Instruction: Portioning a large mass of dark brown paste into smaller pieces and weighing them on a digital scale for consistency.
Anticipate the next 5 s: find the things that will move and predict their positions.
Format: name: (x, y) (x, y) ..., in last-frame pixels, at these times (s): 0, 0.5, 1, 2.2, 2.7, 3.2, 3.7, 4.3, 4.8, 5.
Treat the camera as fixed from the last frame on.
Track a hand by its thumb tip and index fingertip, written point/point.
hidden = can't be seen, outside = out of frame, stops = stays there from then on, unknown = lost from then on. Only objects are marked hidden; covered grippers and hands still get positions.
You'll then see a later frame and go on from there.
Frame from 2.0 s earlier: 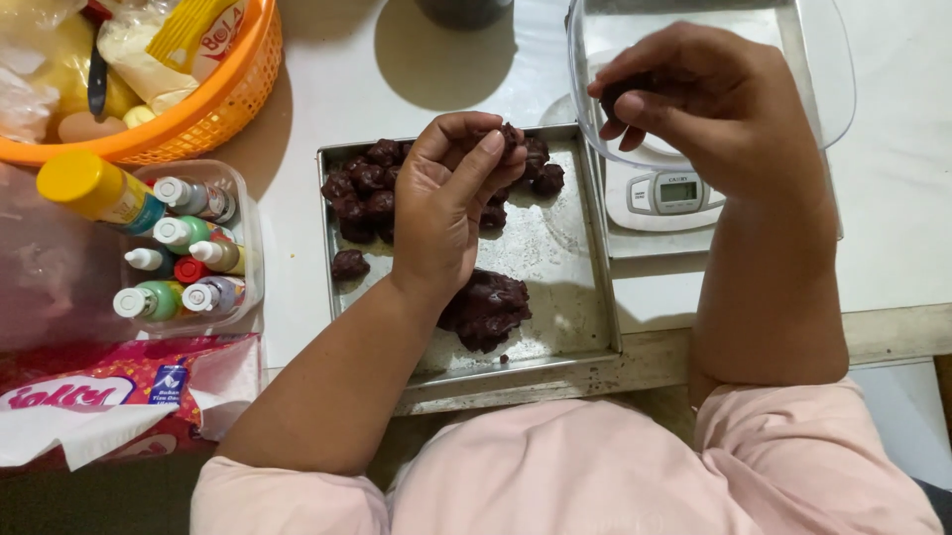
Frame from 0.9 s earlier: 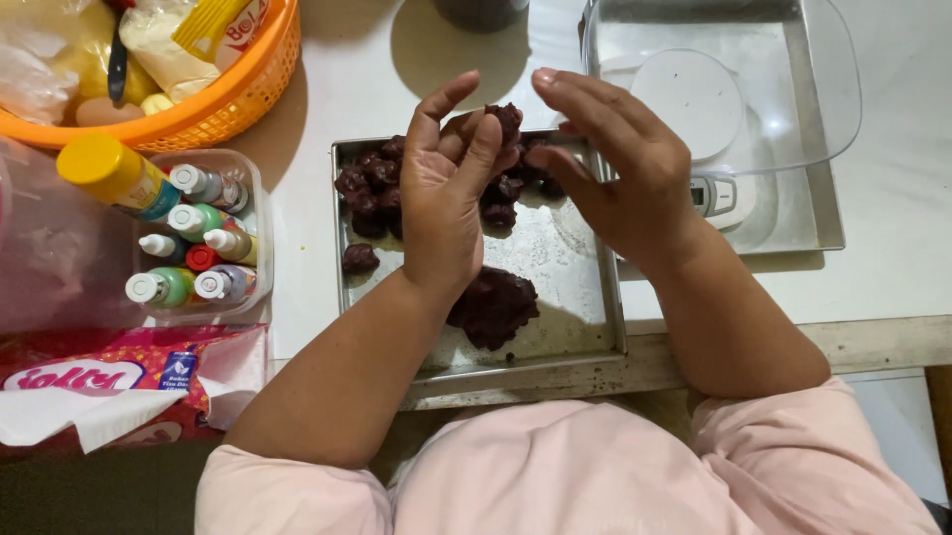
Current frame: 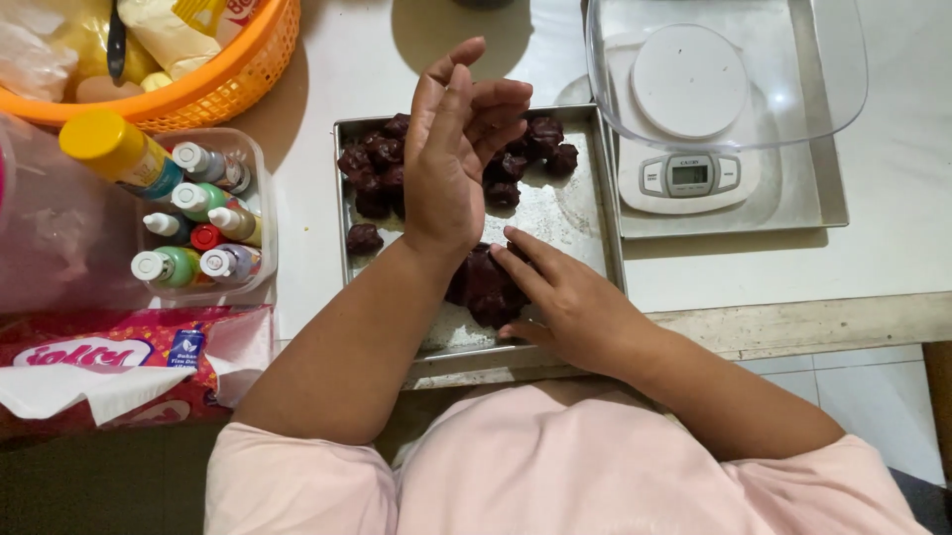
palm-sized chunk of brown paste: hidden hidden hidden (518, 331) (534, 315) (579, 244) (577, 239) (508, 159) (496, 140) (544, 115)
left hand: (459, 79)/(479, 50) (469, 82)/(484, 57) (473, 84)/(485, 57) (470, 84)/(481, 56) (469, 83)/(480, 55) (472, 83)/(483, 55) (507, 98)/(520, 74) (477, 80)/(546, 84) (448, 84)/(523, 104) (489, 85)/(552, 72)
right hand: (501, 329)/(497, 249) (523, 298)/(502, 253) (541, 274)/(498, 262) (531, 338)/(502, 311) (546, 324)/(511, 317) (577, 266)/(565, 218) (572, 254)/(560, 213) (521, 186)/(508, 109) (505, 154)/(494, 126) (544, 148)/(538, 79)

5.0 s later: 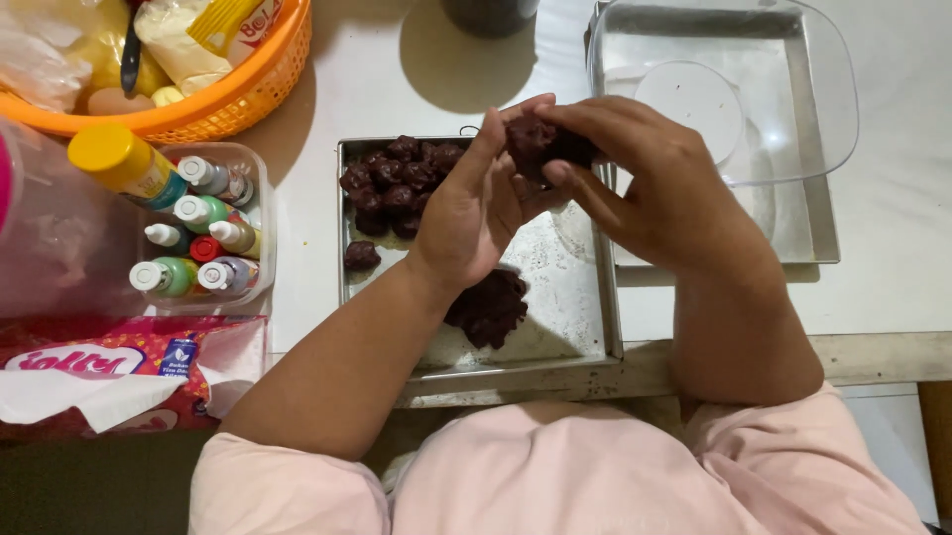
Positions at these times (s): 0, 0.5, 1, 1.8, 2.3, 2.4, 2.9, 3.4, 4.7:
palm-sized chunk of brown paste: (544, 146) (547, 150) (546, 155) (556, 167) (565, 161) (568, 167) (558, 171) (553, 177) (548, 168)
left hand: (493, 116)/(555, 104) (538, 143)/(562, 115) (536, 137)/(572, 117) (560, 172)/(574, 122) (552, 165)/(568, 122) (556, 171)/(568, 119) (557, 172)/(572, 135) (569, 191)/(576, 156) (551, 166)/(551, 140)
right hand: (544, 177)/(540, 113) (567, 158)/(568, 125) (562, 170)/(545, 125) (557, 192)/(561, 136) (572, 189)/(569, 136) (569, 193)/(572, 133) (581, 183)/(576, 158) (581, 211)/(584, 180) (746, 106)/(747, 81)

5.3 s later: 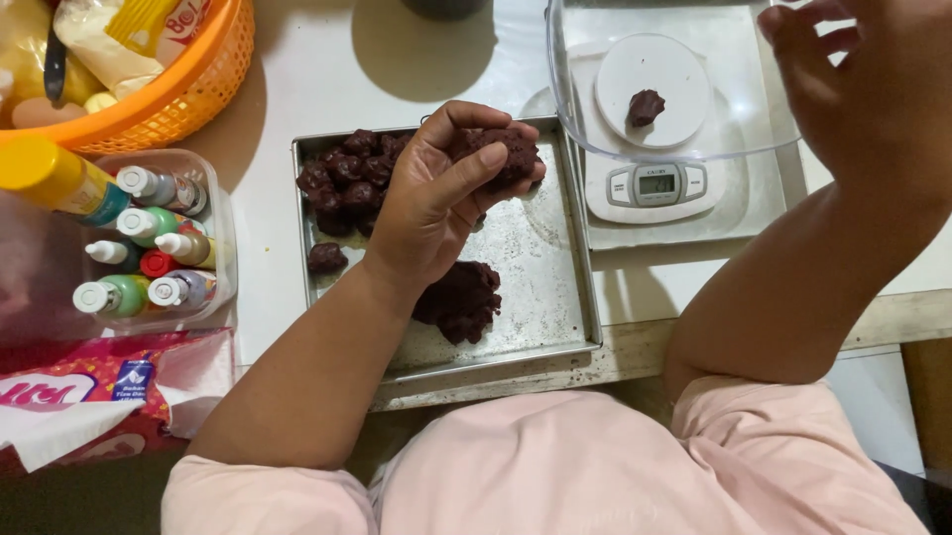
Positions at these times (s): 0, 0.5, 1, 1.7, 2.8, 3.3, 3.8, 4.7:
right hand: (780, 9)/(785, 4) (785, 3)/outside (769, 13)/(765, 10) (731, 22)/(719, 21) (620, 73)/(629, 53) (690, 78)/(666, 95) (746, 45)/(732, 20) (602, 131)/(600, 107)

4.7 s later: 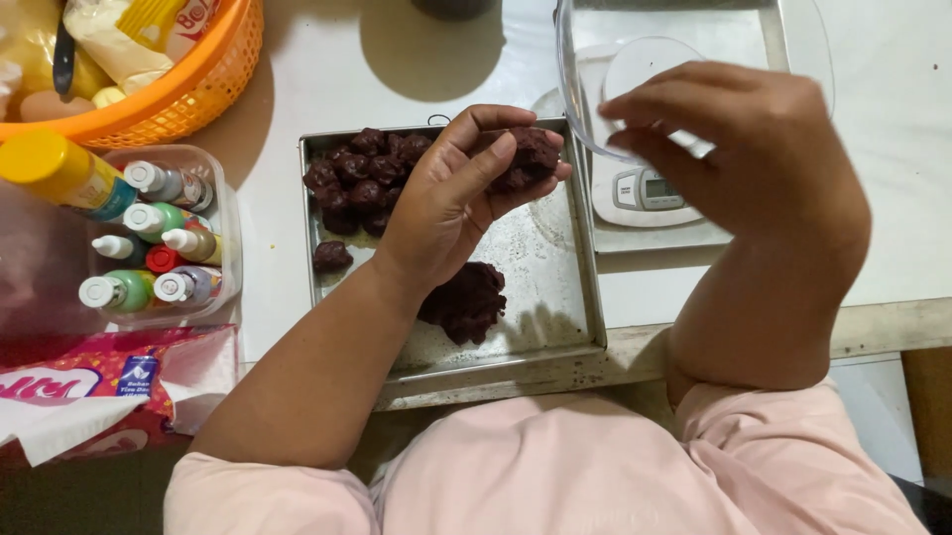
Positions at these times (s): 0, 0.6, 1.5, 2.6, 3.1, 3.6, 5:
palm-sized chunk of brown paste: (522, 158) (520, 161) (515, 157) (517, 159) (515, 159) (513, 156) (456, 129)
small brown paste portion: (656, 110) (656, 110) (656, 110) (656, 110) (656, 110) (645, 102) (564, 144)
left hand: (510, 143)/(528, 126) (507, 143)/(530, 128) (503, 138)/(522, 127) (505, 140)/(522, 129) (503, 141)/(520, 128) (501, 139)/(519, 128) (434, 110)/(443, 95)
right hand: (614, 133)/(613, 109) (552, 159)/(551, 151) (773, 42)/(761, 14) (732, 63)/(726, 31) (675, 127)/(665, 102) (646, 124)/(636, 120) (534, 185)/(531, 136)

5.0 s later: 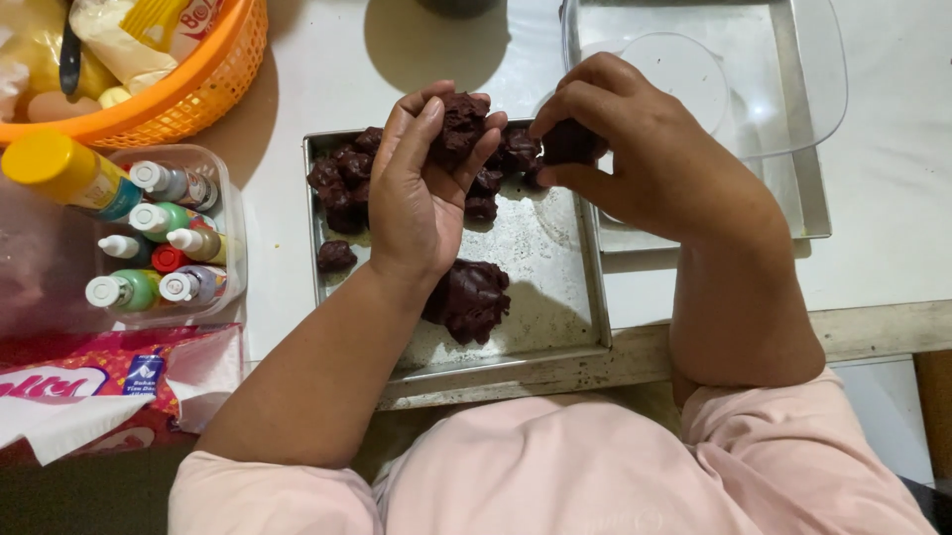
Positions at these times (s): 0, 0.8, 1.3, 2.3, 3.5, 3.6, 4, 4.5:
palm-sized chunk of brown paste: (460, 128) (454, 125) (506, 138) (515, 161) (506, 146) stops
small brown paste portion: (570, 143) (540, 148) (558, 131) stops
small brown paste portion: hidden hidden hidden (558, 155) (708, 67) (652, 111) stops
left hand: (437, 108)/(446, 94) (431, 107)/(440, 94) (487, 124)/(503, 101) (525, 159)/(532, 138) (517, 145)/(521, 122) (516, 143)/(520, 121) (513, 135)/(515, 112) (499, 120)/(523, 108)
right hand: (539, 185)/(536, 135) (540, 154)/(534, 151) (534, 156)/(528, 83) (532, 160)/(532, 141) (699, 87)/(710, 52) (719, 52)/(744, 12) outside/(905, 14) unknown

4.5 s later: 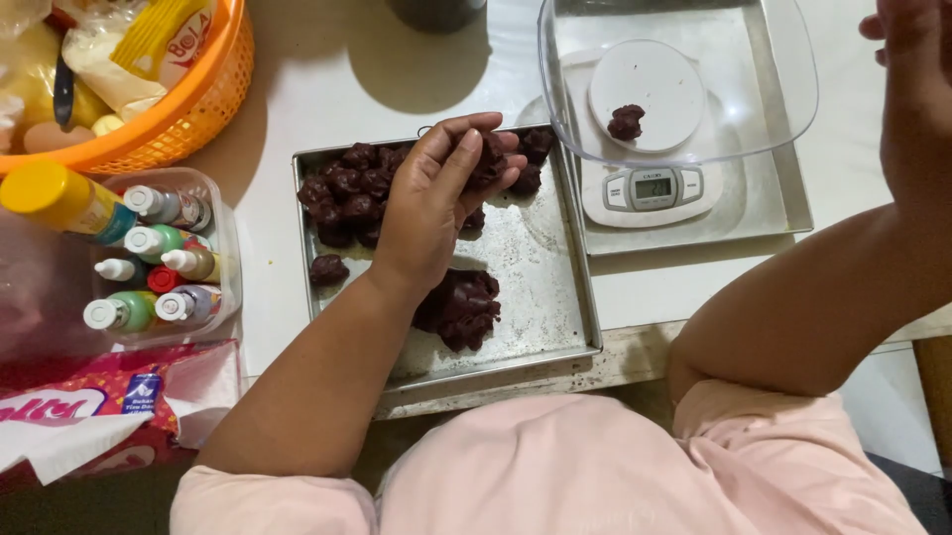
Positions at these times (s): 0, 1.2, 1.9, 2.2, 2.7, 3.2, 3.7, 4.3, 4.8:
palm-sized chunk of brown paste: (480, 159) (483, 157) (491, 154) (499, 164) (495, 161) (492, 161) (498, 161) (486, 158) (488, 157)
small brown paste portion: (626, 123) (626, 123) (626, 123) (626, 123) (626, 123) (626, 123) (626, 123) (626, 123) (629, 95)
tiny brown paste scrap: hidden hidden hidden hidden (647, 86) (594, 105) stops
left hand: (474, 137)/(498, 123) (476, 141)/(499, 123) (505, 166)/(517, 122) (510, 168)/(525, 141) (501, 157)/(516, 135) (499, 154)/(514, 133) (505, 160)/(518, 137) (498, 152)/(510, 131) (497, 153)/(510, 131)

